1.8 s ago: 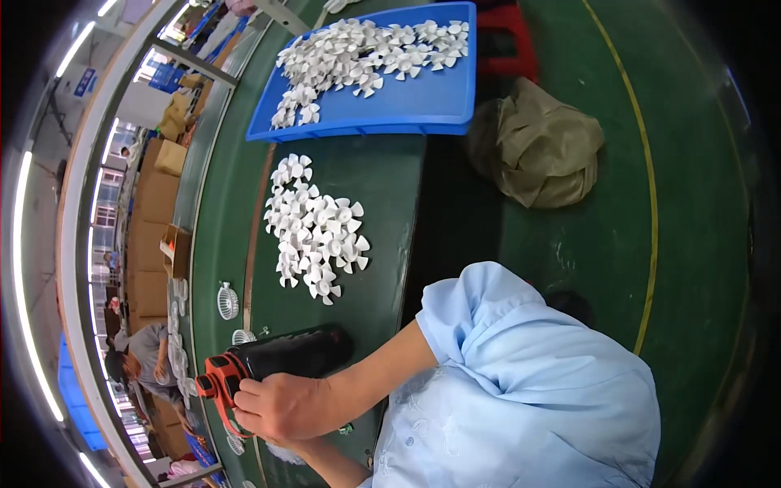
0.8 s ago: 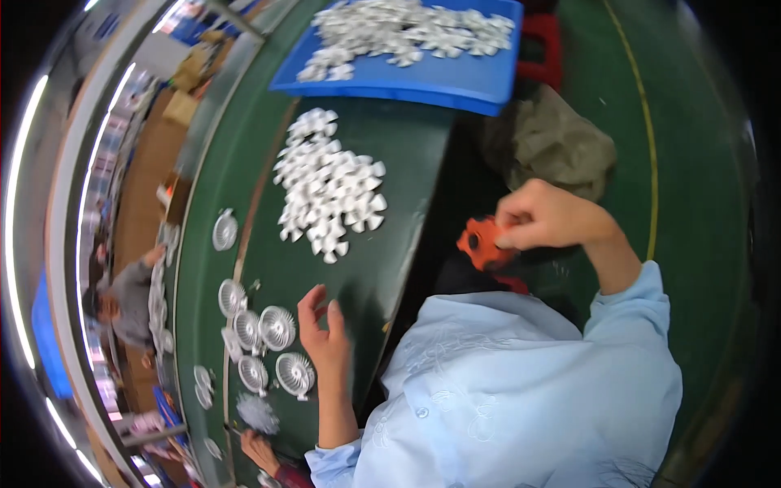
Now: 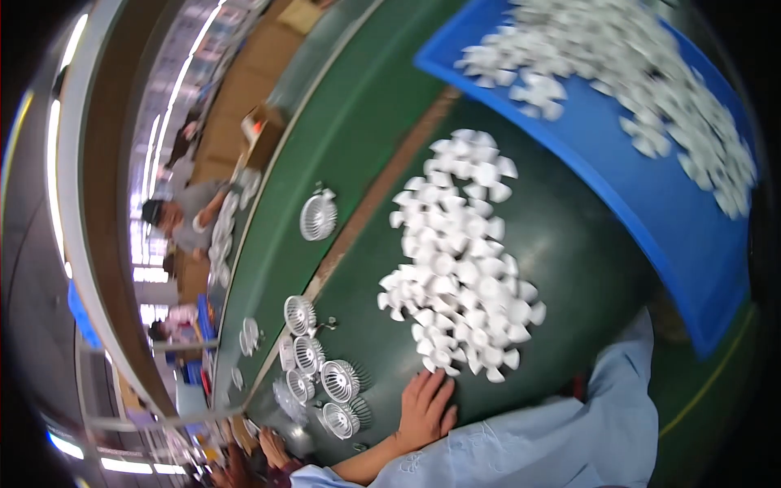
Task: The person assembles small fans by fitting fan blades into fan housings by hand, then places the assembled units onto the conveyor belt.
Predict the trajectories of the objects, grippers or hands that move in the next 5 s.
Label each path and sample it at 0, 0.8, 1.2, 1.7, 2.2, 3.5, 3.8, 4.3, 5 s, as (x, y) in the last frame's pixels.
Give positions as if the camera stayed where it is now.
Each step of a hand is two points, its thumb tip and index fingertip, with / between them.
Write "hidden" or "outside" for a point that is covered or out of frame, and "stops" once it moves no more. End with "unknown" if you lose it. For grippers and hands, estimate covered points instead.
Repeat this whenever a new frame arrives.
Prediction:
white round fan housing: (318, 216) (318, 216) (318, 216) (365, 221) (404, 397) (342, 425) (340, 424) (329, 427) (256, 275)
white round fan housing: hidden (244, 324) (244, 324) (244, 324) (244, 324) (244, 324) (244, 324) (244, 324) (278, 273)
white round fan housing: hidden (240, 336) (240, 336) (240, 336) (240, 336) (240, 336) (240, 336) (240, 336) (265, 295)
white fan blade: hidden hidden hidden hidden hidden (330, 431) (331, 426) (325, 425) (254, 277)
left hand: (452, 406)/(447, 380) (461, 402)/(462, 382) (336, 242)/(317, 226) (345, 224)/(349, 218) (403, 380)/(408, 365) (353, 394)/(371, 382) (378, 396)/(378, 377) (366, 406)/(357, 387) (284, 292)/(283, 282)
right hand: (448, 213)/(443, 206) (494, 288)/(491, 279) (570, 346)/(569, 334) (507, 357)/(506, 339) (464, 244)/(436, 215) (390, 416)/(368, 405) (385, 414)/(357, 401) (375, 414)/(370, 391) (408, 286)/(395, 256)

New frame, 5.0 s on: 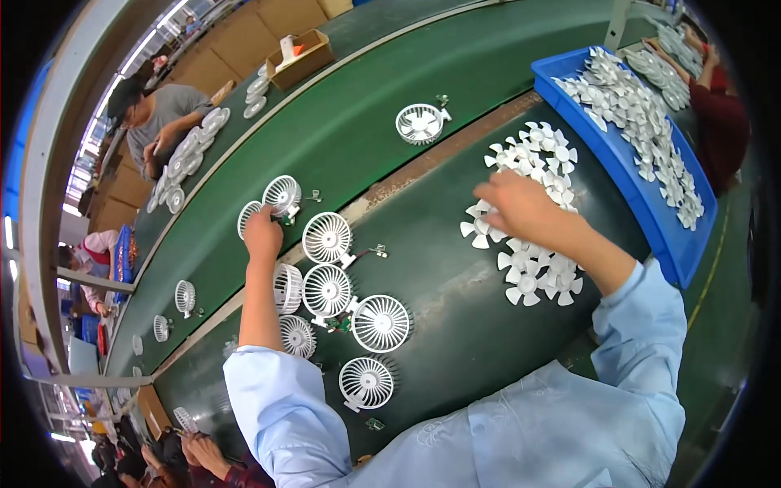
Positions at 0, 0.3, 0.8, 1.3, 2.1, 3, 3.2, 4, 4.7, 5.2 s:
white round fan housing: (327, 237) (327, 237) (363, 246) (368, 253) (416, 381) (477, 83) stops
white round fan housing: (282, 195) (295, 225) (301, 244) (308, 268) (308, 268) (308, 268) (312, 263) (403, 380) (427, 378) (433, 380)
white round fan housing: (251, 220) (267, 241) (276, 294) stops
white fan blade: hidden hidden (490, 306) (474, 342) (404, 414) (478, 84) stops
white fan blade: (482, 226) (481, 223) (475, 238) (475, 238) (475, 238) (475, 238) (474, 241) (472, 336) (427, 372) (434, 371)
left hand: (274, 223)/(276, 211) (287, 249)/(289, 241) (336, 247)/(328, 227) (345, 232)/(344, 231) (420, 361)/(409, 337) (303, 242)/(291, 227) (299, 249)/(296, 240) (398, 354)/(393, 331) (431, 358)/(423, 336) (433, 364)/(423, 346)
right hand: (489, 222)/(481, 193) (498, 240)/(481, 219) (483, 283)/(475, 262) (478, 331)/(471, 310) (446, 372)/(440, 358) (431, 210)/(433, 187) (472, 253)/(464, 229) (484, 339)/(475, 320) (446, 371)/(436, 355) (448, 367)/(452, 337)

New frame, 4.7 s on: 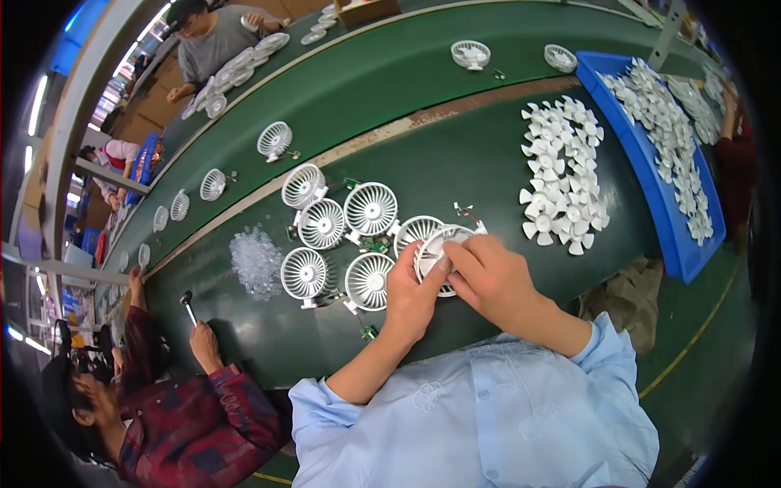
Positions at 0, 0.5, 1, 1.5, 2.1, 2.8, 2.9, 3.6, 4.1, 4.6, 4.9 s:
white round fan housing: (447, 256) (450, 263) (484, 55) stops
white round fan housing: (275, 139) (275, 139) (275, 139) (305, 119) (392, 214) (409, 255) (420, 254) (436, 266) (494, 65) stops
white round fan housing: (212, 184) (212, 184) (212, 184) (212, 184) (212, 184) (212, 184) (212, 184) (212, 184) (277, 143) (293, 137) (314, 179)
white fan blade: (447, 251) (452, 255) (484, 55) stops
white fan blade: hidden hidden hidden (564, 116) (499, 205) (474, 223) (434, 244) (439, 258) (494, 65) stops
white fan blade: hidden hidden hidden hidden hidden hidden hidden hidden hidden (539, 102) (504, 215)
left hand: (445, 259)/(440, 241) (445, 268)/(438, 250) (311, 130)/(299, 121) (285, 139)/(289, 140) (354, 223)/(362, 215) (397, 243)/(411, 234) (403, 242)/(421, 235) (436, 265)/(426, 246) (271, 144)/(264, 146) (283, 147)/(285, 145) (306, 184)/(314, 176)
right hand: (457, 278)/(453, 251) (459, 276)/(466, 250) (474, 105)/(474, 102) (564, 123)/(565, 105) (491, 233)/(481, 219) (476, 242)/(478, 213) (455, 262)/(450, 234) (446, 274)/(449, 243) (488, 112)/(492, 101) (528, 118)/(524, 114) (493, 213)/(486, 204)

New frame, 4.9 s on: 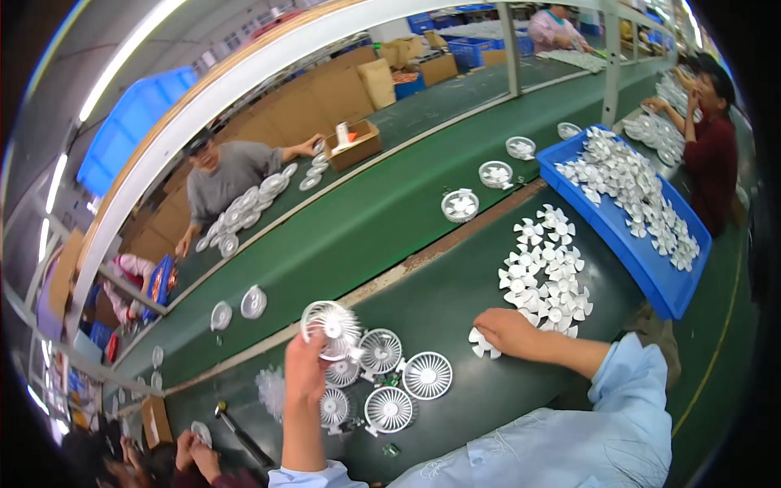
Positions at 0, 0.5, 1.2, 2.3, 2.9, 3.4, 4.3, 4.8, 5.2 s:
white round fan housing: (330, 329) (393, 427) (407, 402) (444, 279) (486, 186) stops
white round fan housing: (253, 303) (253, 303) (253, 303) (253, 303) (327, 270) (496, 369) (470, 375) (461, 365) (480, 375)
white fan blade: (486, 340) (458, 403) (440, 396) (443, 279) (486, 186) stops
white fan blade: hidden hidden hidden hidden (530, 347) (534, 324) (521, 362) (523, 372) (487, 369)
left hand: (323, 333)/(329, 325) (422, 393)/(423, 373) (418, 382)/(428, 373) (347, 321)/(339, 309) (323, 293)/(320, 285) (493, 403)/(494, 391) (455, 364)/(452, 355) (461, 365)/(459, 354) (473, 371)/(472, 362)
right hand: (485, 332)/(478, 326) (489, 379)/(485, 366) (483, 382)/(478, 361) (456, 292)/(460, 291) (526, 356)/(516, 337) (547, 314)/(542, 302) (517, 378)/(517, 360) (524, 390)/(522, 368) (486, 389)/(483, 370)

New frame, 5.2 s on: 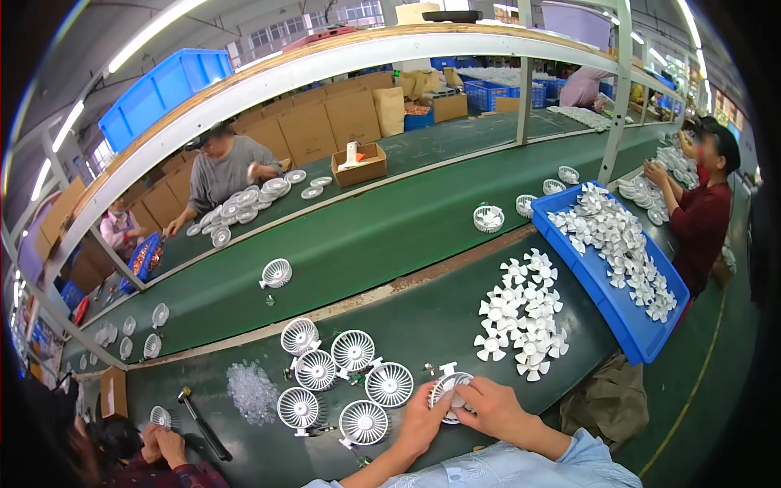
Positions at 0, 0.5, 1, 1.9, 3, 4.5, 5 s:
white round fan housing: (454, 398) (446, 391) (446, 394) (513, 212) stops
white round fan housing: (277, 273) (277, 273) (277, 273) (325, 253) (452, 341) (492, 401) (450, 260)
white fan blade: (459, 395) (449, 388) (448, 389) (513, 212) stops
white fan blade: hidden hidden hidden (500, 330) (510, 388) (503, 399) (448, 258)
left hand: (449, 392)/(448, 384) (449, 391)/(441, 376) (454, 396)/(445, 382) (335, 297)/(322, 273) (433, 314)/(427, 313) (448, 407)/(443, 389) (347, 317)/(337, 296)
right hand: (460, 409)/(459, 391) (462, 400)/(466, 378) (462, 403)/(468, 388) (487, 364)/(487, 350) (465, 403)/(461, 393) (459, 413)/(459, 390) (464, 278)/(466, 271)

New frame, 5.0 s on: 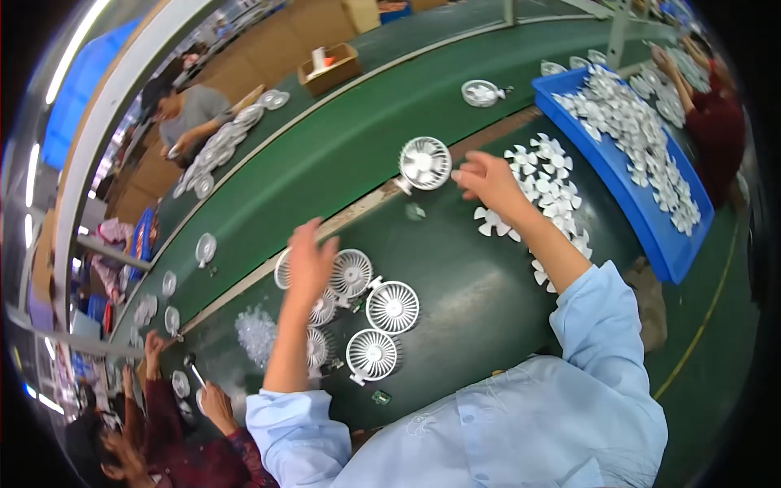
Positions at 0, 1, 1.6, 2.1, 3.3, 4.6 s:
white round fan housing: (288, 268) (355, 307) (404, 324) (451, 322) (458, 253) (438, 111)
white round fan housing: (425, 163) (438, 138) stops
white round fan housing: (349, 272) (349, 272) (349, 272) (349, 272) (349, 272) (307, 280)
white fan blade: (422, 162) (438, 138) stops
white fan blade: hidden (490, 291) (489, 306) (452, 328) (456, 255) (439, 111)
left hand: (332, 245)/(317, 223) (335, 295)/(349, 288) (409, 322)/(406, 303) (440, 315)/(445, 307) (410, 303)/(391, 273) (284, 282)/(282, 273)
right hand: (458, 178)/(459, 169) (493, 276)/(483, 262) (490, 308)/(481, 295) (455, 336)/(449, 318) (467, 252)/(475, 245) (489, 222)/(493, 205)

